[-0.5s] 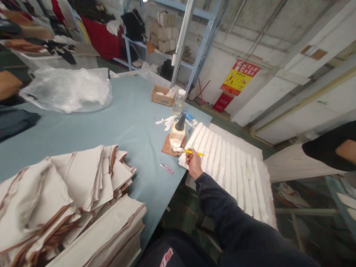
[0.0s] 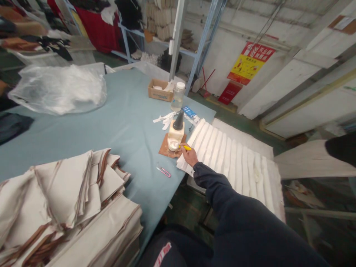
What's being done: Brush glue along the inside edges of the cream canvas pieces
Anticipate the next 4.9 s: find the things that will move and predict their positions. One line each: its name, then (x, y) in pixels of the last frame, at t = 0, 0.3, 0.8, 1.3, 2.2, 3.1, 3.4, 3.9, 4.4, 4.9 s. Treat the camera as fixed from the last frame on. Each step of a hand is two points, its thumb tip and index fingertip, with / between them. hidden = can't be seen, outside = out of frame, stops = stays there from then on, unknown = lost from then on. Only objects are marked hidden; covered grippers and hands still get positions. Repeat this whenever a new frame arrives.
yellow-handled glue brush: (185, 147) (186, 148) (136, 207) hidden outside hidden outside outside outside hidden
right hand: (180, 147)/(180, 145) (183, 146)/(184, 143) (138, 200)/(141, 202) unknown

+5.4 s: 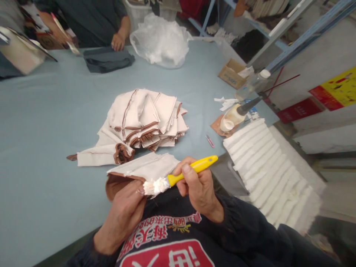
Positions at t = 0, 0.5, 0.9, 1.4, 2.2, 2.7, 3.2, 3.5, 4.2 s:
yellow-handled glue brush: (181, 174) (187, 166) (204, 143) (191, 143) (169, 157) (180, 155) (195, 153) (188, 133) (226, 195)
cream canvas piece with brown lining: (145, 173) (151, 170) (180, 174) (173, 175) (146, 179) (155, 189) (151, 186) (157, 176) (168, 173)
left hand: (142, 191)/(147, 201) (155, 182)/(160, 189) (166, 164)/(163, 165) (162, 171)/(156, 167) (150, 183)/(156, 173) (129, 178)/(139, 176) (118, 171)/(150, 176) (159, 207)/(156, 213) (162, 195)/(166, 209)
right hand: (185, 160)/(176, 173) (193, 151)/(183, 164) (211, 130)/(198, 143) (196, 140)/(184, 146) (168, 162)/(161, 156) unknown

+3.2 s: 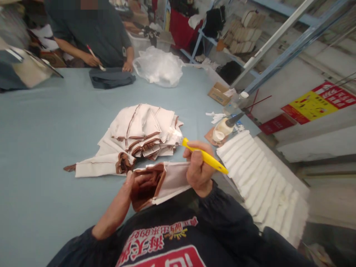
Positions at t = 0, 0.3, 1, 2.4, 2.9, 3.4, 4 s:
yellow-handled glue brush: (199, 152) (192, 138) (226, 183) (204, 174) (217, 161) (200, 163) (193, 166)
cream canvas piece with brown lining: (162, 183) (168, 174) (174, 174) (162, 167) (155, 165) (168, 182) (164, 187)
left hand: (132, 171)/(156, 178) (169, 203)/(165, 211) (170, 194)/(174, 206) (164, 188)/(167, 198) (158, 179)/(158, 190) (153, 174)/(148, 179) (149, 183)/(148, 179)
right hand: (196, 150)/(187, 143) (188, 136)/(181, 132) (232, 172)/(218, 180) (202, 164)/(196, 173) (220, 152)/(211, 161) (195, 161)/(184, 162) (185, 168)/(176, 165)

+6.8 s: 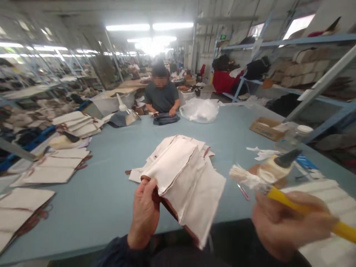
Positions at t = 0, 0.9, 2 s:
yellow-handled glue brush: (292, 205) (189, 189) (191, 168)
cream canvas piece with brown lining: (184, 187) (163, 198) (168, 182)
left hand: (161, 178)/(157, 180) (154, 204)/(154, 196) (161, 191)/(162, 201)
right hand: (316, 205)/(279, 197) (195, 178)/(184, 187) (195, 160)/(188, 169)

